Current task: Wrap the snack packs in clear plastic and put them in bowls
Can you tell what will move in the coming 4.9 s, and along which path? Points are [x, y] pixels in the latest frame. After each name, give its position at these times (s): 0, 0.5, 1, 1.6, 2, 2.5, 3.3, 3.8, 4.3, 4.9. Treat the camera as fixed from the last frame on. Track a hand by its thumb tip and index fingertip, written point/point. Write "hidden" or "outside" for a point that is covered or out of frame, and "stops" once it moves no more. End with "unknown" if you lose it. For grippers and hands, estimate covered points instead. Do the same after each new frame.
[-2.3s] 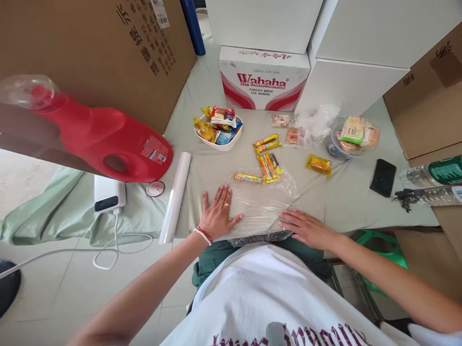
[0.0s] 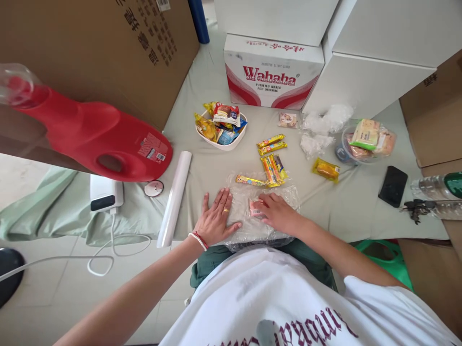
clear plastic wrap sheet: [261, 213] [261, 213] [261, 213] [261, 213] [261, 213] [261, 213] [261, 213] [260, 213] [260, 201] [264, 203]
pink and white snack pack: [288, 119] [285, 117] [261, 205] [260, 206] [261, 208] [269, 206] [260, 209] [262, 209] [262, 209] [265, 207]
left hand: [241, 222]/[233, 192] [241, 221]/[232, 191] [242, 222]/[232, 191] [242, 222]/[233, 193] [243, 223]/[233, 192] [243, 223]/[233, 192] [236, 219]/[230, 193] [222, 242]/[238, 229] [225, 197]/[223, 198] [254, 217]/[264, 204]
right hand: [264, 215]/[256, 205] [287, 117]/[287, 114] [265, 204]/[260, 201] [260, 216]/[251, 198] [267, 216]/[254, 199] [273, 215]/[261, 196] [261, 224]/[257, 201] [289, 233]/[279, 230] [293, 199]/[291, 199] [262, 181]/[258, 179]

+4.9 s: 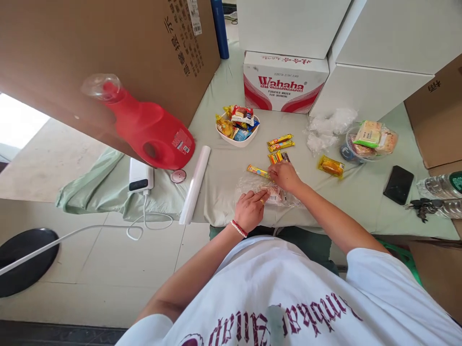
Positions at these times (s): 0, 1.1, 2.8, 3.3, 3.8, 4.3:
clear plastic wrap sheet: [271, 195] [265, 199] [288, 176] [332, 154] [377, 131] [378, 133]
pink snack pack: [272, 194] [266, 196] [288, 176] [333, 154] [377, 131] hidden
pink and white snack pack: [273, 196] [266, 197] [288, 176] [333, 154] [377, 131] hidden
left hand: [262, 204]/[271, 194] [255, 194]/[255, 193] [248, 206]/[254, 202] stops
right hand: [270, 174]/[267, 173] [269, 205]/[258, 203] [298, 178]/[296, 167] unknown

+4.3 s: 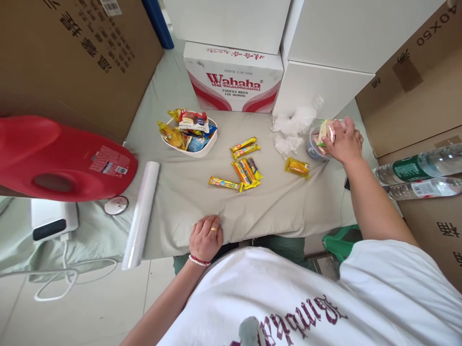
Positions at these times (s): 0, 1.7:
clear plastic wrap sheet: [336, 131] [354, 140]
right hand: [322, 140]/[334, 122] [368, 130]/[381, 117]

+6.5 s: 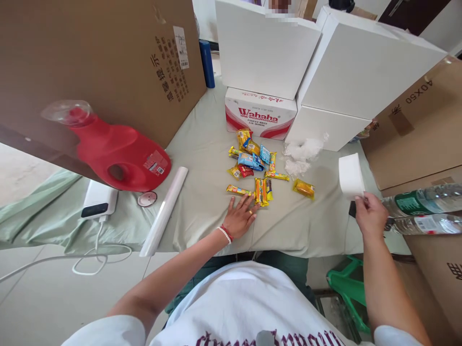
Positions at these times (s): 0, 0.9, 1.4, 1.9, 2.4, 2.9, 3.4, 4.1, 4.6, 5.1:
white plastic bowl: [351, 176] [332, 169] stops
clear plastic wrap sheet: [295, 167] [300, 181] [262, 210] [258, 221] [261, 227] [265, 234] [257, 228] [243, 227] [254, 229] [254, 234]
left hand: [254, 215]/[260, 205] [221, 236]/[227, 237] [254, 205]/[260, 198] [259, 217]/[257, 218] [259, 220]/[255, 219] [254, 220]/[252, 219] [231, 205]/[228, 210] [230, 209]/[224, 206] [226, 218]/[220, 207] [234, 231]/[241, 223]
right hand: [356, 198]/[356, 195] [305, 196]/[304, 194] [280, 220]/[282, 220] [270, 215]/[271, 203] [260, 217]/[258, 219] [263, 219]/[261, 221] [276, 219]/[277, 218] [260, 229]/[259, 231] [274, 211]/[275, 211] [250, 223]/[249, 222]

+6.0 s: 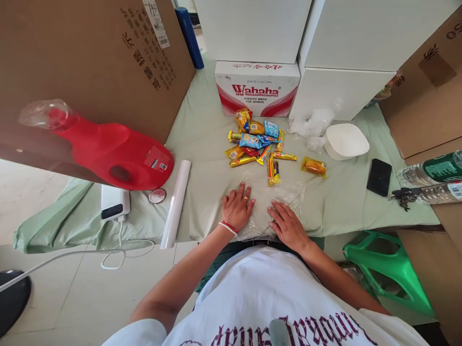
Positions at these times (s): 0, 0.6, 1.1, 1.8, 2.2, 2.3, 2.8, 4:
light blue snack pack: [251, 141] [251, 141] [251, 141] [246, 139] [263, 196] [263, 202] [275, 204] [266, 207]
left hand: [253, 201]/[250, 187] [248, 211]/[245, 192] [248, 212]/[244, 192] [248, 209]/[241, 189] [250, 209]/[237, 189] [250, 209]/[237, 189] [246, 206]/[237, 188] [244, 239]/[251, 230]
right hand: [271, 222]/[266, 210] [301, 147]/[307, 135] [299, 131]/[303, 123] [254, 141]/[247, 133] [268, 185]/[260, 186] [266, 196]/[261, 193] [274, 213]/[269, 195] [286, 226]/[278, 224]

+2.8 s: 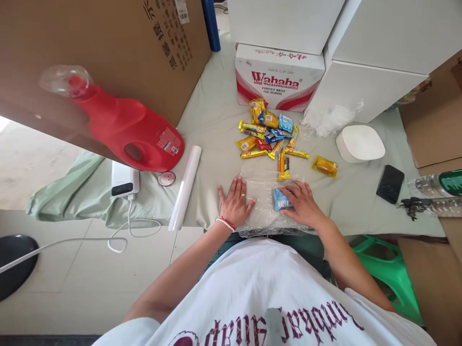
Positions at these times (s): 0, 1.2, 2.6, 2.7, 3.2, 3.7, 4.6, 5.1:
clear plastic wrap sheet: [271, 205] [270, 205] [265, 194] [265, 194] [272, 196] [270, 193] [376, 136] hidden
light blue snack pack: [282, 199] [274, 201] [267, 194] [268, 194] [273, 194] [270, 192] [377, 136] hidden
left hand: [254, 198]/[246, 180] [249, 229]/[257, 222] [243, 195]/[246, 191] [247, 189]/[237, 182] [276, 211]/[281, 202] [270, 213]/[280, 204] [246, 202]/[249, 197] [244, 203]/[249, 197]
right hand: [281, 208]/[277, 189] [293, 221]/[284, 219] [273, 207]/[260, 201] [273, 206]/[260, 201] [279, 218]/[272, 216] [278, 194]/[276, 195] [396, 130]/[387, 131] [349, 120]/[346, 120]

